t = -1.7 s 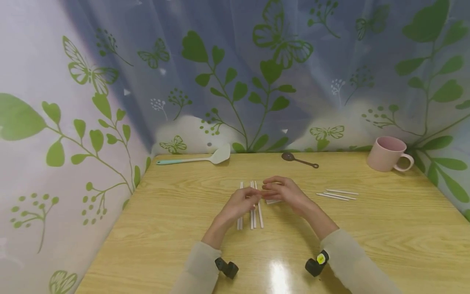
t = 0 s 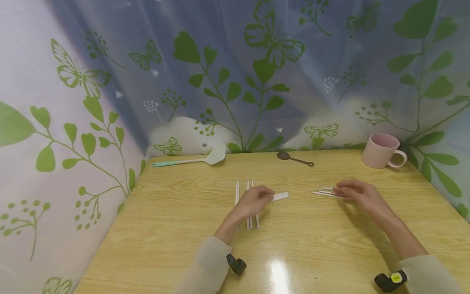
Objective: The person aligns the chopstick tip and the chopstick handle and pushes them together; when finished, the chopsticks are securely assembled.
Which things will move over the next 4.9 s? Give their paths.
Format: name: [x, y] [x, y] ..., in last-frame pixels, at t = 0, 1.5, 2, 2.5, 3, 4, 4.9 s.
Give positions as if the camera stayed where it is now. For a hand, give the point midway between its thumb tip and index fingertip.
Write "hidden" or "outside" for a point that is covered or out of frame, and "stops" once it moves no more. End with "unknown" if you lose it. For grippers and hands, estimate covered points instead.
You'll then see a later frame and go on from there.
white chopstick handle: [278, 194] [285, 196] [287, 197] [287, 198] [278, 197] [266, 185] [260, 177]
white chopstick tip: [326, 194] [326, 194] [327, 195] [323, 195] [321, 196] [301, 180] [300, 174]
white chopstick handle: [278, 198] [287, 199] stops
white chopstick handle: [278, 196] [287, 197] [290, 198] [288, 196] stops
left hand: [272, 192] [281, 193] [278, 194] [273, 196] [269, 194] [267, 182] [267, 175]
right hand: [334, 184] [328, 190] [326, 191] [319, 193] [318, 195] [296, 175] [288, 172]

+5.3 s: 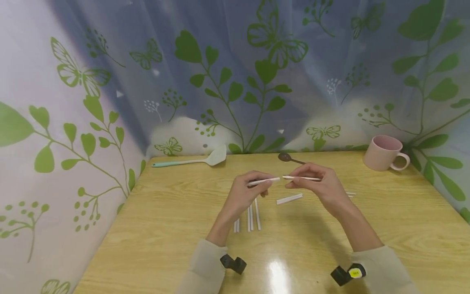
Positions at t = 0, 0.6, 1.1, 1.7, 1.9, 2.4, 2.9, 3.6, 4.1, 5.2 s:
white chopstick handle: [264, 180] [264, 182] [264, 184] [264, 185] [264, 186] [266, 187] [266, 187] [270, 186] [269, 211] [263, 217]
white chopstick tip: [303, 178] [300, 180] [299, 182] [298, 183] [298, 183] [298, 183] [297, 183] [296, 176] [279, 180] [265, 193]
left hand: [271, 177] [272, 180] [273, 181] [274, 183] [274, 183] [276, 183] [277, 184] [270, 183] [272, 195] [264, 195]
right hand: [289, 176] [287, 179] [287, 181] [285, 182] [284, 182] [283, 183] [283, 183] [285, 175] [275, 169] [261, 178]

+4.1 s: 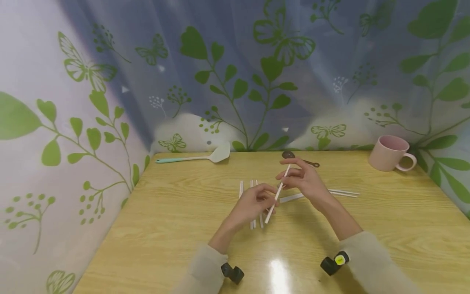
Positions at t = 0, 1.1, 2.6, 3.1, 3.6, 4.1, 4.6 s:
white chopstick handle: [272, 209] [266, 215] stops
white chopstick tip: [284, 178] [269, 191] [260, 191] stops
white chopstick handle: [292, 198] [292, 198] [292, 198] [292, 198] [298, 197] [298, 204] [299, 212]
left hand: [275, 193] [268, 194] [276, 188] [289, 191] [292, 193] [292, 197] [295, 207]
right hand: [279, 168] [264, 176] [294, 176] [330, 177] [340, 184] [336, 191] [331, 196]

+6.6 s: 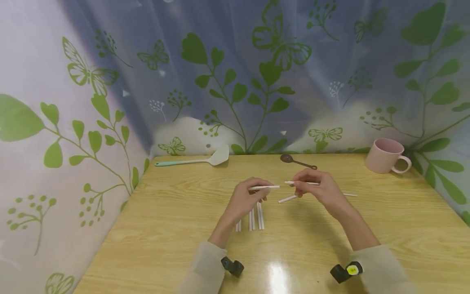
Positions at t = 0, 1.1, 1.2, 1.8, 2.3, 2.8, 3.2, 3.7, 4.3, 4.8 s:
white chopstick handle: [265, 187] [265, 185] [265, 186] [268, 187] [268, 189] [269, 189] [270, 190] [270, 189] [275, 191] [277, 210]
white chopstick tip: [303, 183] [302, 184] [301, 184] [301, 185] [300, 186] [299, 187] [299, 187] [301, 186] [299, 173] [289, 180]
left hand: [269, 185] [270, 183] [270, 183] [274, 186] [276, 187] [277, 187] [278, 188] [274, 185] [275, 189] [277, 198]
right hand: [290, 180] [286, 182] [287, 182] [286, 184] [285, 185] [284, 186] [284, 186] [287, 181] [289, 170] [284, 172]

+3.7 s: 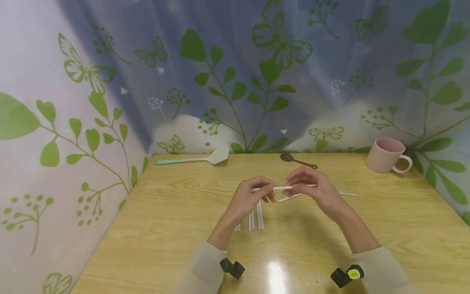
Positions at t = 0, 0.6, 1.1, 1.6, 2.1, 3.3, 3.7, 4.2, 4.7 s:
white chopstick handle: [269, 189] [275, 190] [276, 210] [272, 215] [270, 218] [271, 215] [274, 218] stops
white chopstick tip: [301, 186] [301, 174] [290, 181] [279, 187] [273, 193] [272, 191] [269, 194] stops
left hand: [274, 185] [275, 189] [277, 198] [270, 193] [268, 193] [266, 197] [266, 195] [269, 190] [280, 186]
right hand: [287, 181] [289, 170] [284, 171] [274, 177] [272, 175] [272, 172] [272, 174] [288, 176] [334, 176]

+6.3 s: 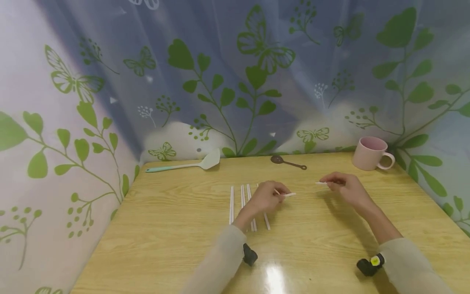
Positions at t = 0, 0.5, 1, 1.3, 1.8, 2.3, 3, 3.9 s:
white chopstick handle: [285, 195] [259, 191] [234, 193] [236, 187] [236, 185] [239, 188] stops
white chopstick tip: [328, 183] [310, 181] [286, 185] [278, 182] [277, 181] [278, 182] [278, 183] [274, 187]
left hand: [284, 194] [262, 189] [241, 191] [244, 185] [245, 182] [250, 185] stops
right hand: [319, 180] [300, 179] [275, 184] [267, 181] [266, 179] [267, 182] [267, 183] [263, 185]

